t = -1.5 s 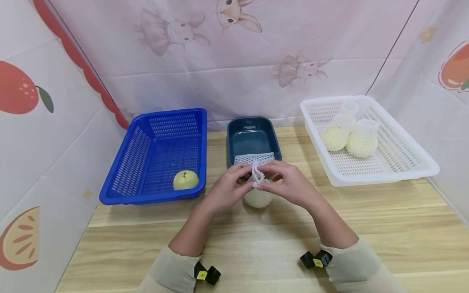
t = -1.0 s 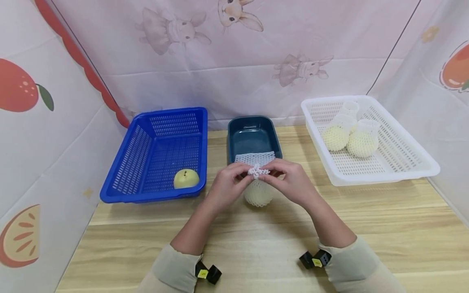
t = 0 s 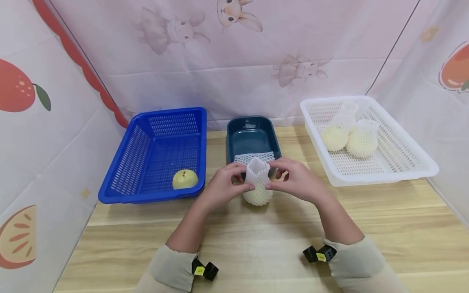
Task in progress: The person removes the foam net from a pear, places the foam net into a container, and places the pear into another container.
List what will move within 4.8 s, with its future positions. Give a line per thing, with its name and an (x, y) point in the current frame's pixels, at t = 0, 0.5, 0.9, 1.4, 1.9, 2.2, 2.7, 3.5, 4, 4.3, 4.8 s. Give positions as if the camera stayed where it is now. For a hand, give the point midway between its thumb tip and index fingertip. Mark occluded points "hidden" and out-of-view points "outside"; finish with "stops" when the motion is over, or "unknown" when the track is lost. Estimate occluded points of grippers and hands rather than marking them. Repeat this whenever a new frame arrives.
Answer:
white foam net: (257, 177) (257, 178) (257, 176) (258, 173) (259, 170) (258, 168) (256, 161) (250, 135) (253, 135) (255, 133) (251, 137)
left hand: (251, 179) (253, 180) (252, 178) (251, 176) (252, 178) (250, 176) (251, 169) (245, 127) (237, 136) (235, 135) (247, 149)
right hand: (261, 178) (259, 181) (258, 179) (258, 179) (259, 175) (258, 176) (250, 172) (253, 152) (267, 140) (267, 136) (260, 138)

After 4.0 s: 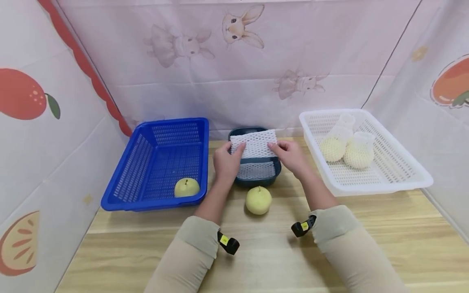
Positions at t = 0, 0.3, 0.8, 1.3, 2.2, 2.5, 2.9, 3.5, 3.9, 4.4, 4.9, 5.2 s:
white foam net: (254, 144) (256, 142) (252, 146) (250, 152) (253, 154) (251, 155) (251, 155) (249, 154) (246, 155) (253, 154) stops
yellow pear: (259, 200) (259, 200) (259, 200) (259, 200) (259, 200) (259, 200) (259, 200) (257, 199) (249, 192) (232, 179) (222, 178) (214, 172)
left hand: (238, 145) (236, 144) (248, 158) (249, 165) (252, 163) (255, 181) (261, 190) (257, 188) (247, 179) (229, 162) (219, 159) (217, 164)
right hand: (267, 149) (267, 145) (260, 147) (257, 143) (253, 165) (253, 165) (252, 164) (252, 160) (244, 158) (230, 164) (215, 175) (210, 172)

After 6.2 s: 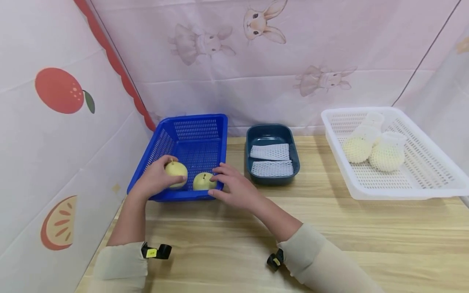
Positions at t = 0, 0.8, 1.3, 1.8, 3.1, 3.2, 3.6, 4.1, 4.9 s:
yellow pear: (175, 174) (183, 182) stops
white foam net: (388, 151) (388, 151) (388, 151) (388, 151) (388, 151) (388, 151) (388, 152) (392, 155) (374, 143)
yellow pear: (387, 158) (387, 158) (387, 158) (387, 158) (387, 158) (387, 158) (386, 158) (390, 161) (370, 150)
left hand: (179, 168) (187, 179) (189, 167) (226, 160) (273, 178) (273, 178) (273, 178) (276, 178) (279, 174)
right hand: (206, 186) (206, 188) (209, 184) (246, 166) (399, 135) (401, 135) (390, 146) (398, 144) (379, 137)

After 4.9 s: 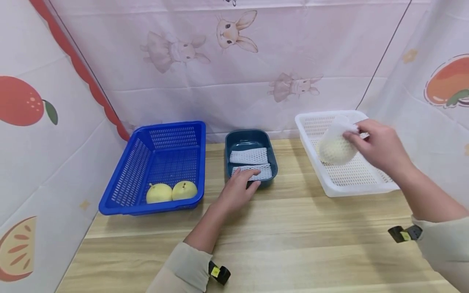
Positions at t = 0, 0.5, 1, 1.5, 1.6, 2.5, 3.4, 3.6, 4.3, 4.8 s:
white foam net: (340, 142) (279, 184) (256, 197) (252, 199) (252, 199) (252, 196) (253, 196) (253, 196) (253, 193) (253, 190)
yellow pear: (337, 149) (279, 191) (256, 205) (252, 206) stops
left hand: (258, 176) (259, 182) (250, 190) (245, 192) (245, 192) (248, 189) (245, 198) (246, 198) (249, 195) (249, 191)
right hand: (345, 137) (279, 177) (255, 191) (253, 193) (253, 192) (251, 190) (256, 197) (258, 199) (254, 196) (249, 195)

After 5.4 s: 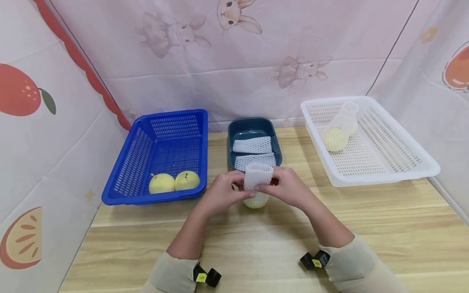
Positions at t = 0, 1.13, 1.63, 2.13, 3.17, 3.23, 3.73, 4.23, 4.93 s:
white foam net: (257, 178) (249, 164) (243, 161) (250, 150) (247, 132) (247, 132) (247, 134) stops
left hand: (251, 189) (247, 170) (243, 154) (237, 150) (250, 168) (250, 168) (251, 169) (251, 169) (257, 181)
right hand: (252, 183) (244, 178) (246, 178) (259, 149) (254, 128) (253, 126) (251, 130) (247, 143) (247, 136)

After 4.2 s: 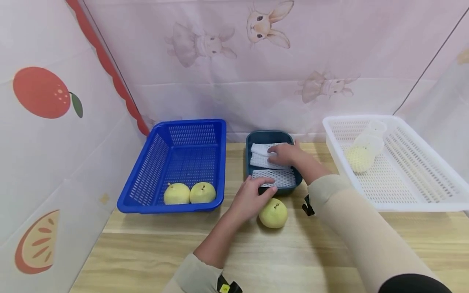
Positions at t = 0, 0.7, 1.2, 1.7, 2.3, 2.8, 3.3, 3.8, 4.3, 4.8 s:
yellow pear: (273, 214) (273, 214) (276, 212) (275, 211) (264, 199) (261, 195) (261, 183) (253, 181) (231, 176) (168, 160)
left hand: (272, 183) (279, 197) (278, 203) (276, 200) (264, 184) (260, 178) (263, 172) (255, 169) (235, 169) (172, 151)
right hand: (265, 155) (267, 148) (274, 159) (276, 171) (258, 184) (254, 187) (257, 179) (252, 180) (232, 177) (209, 201)

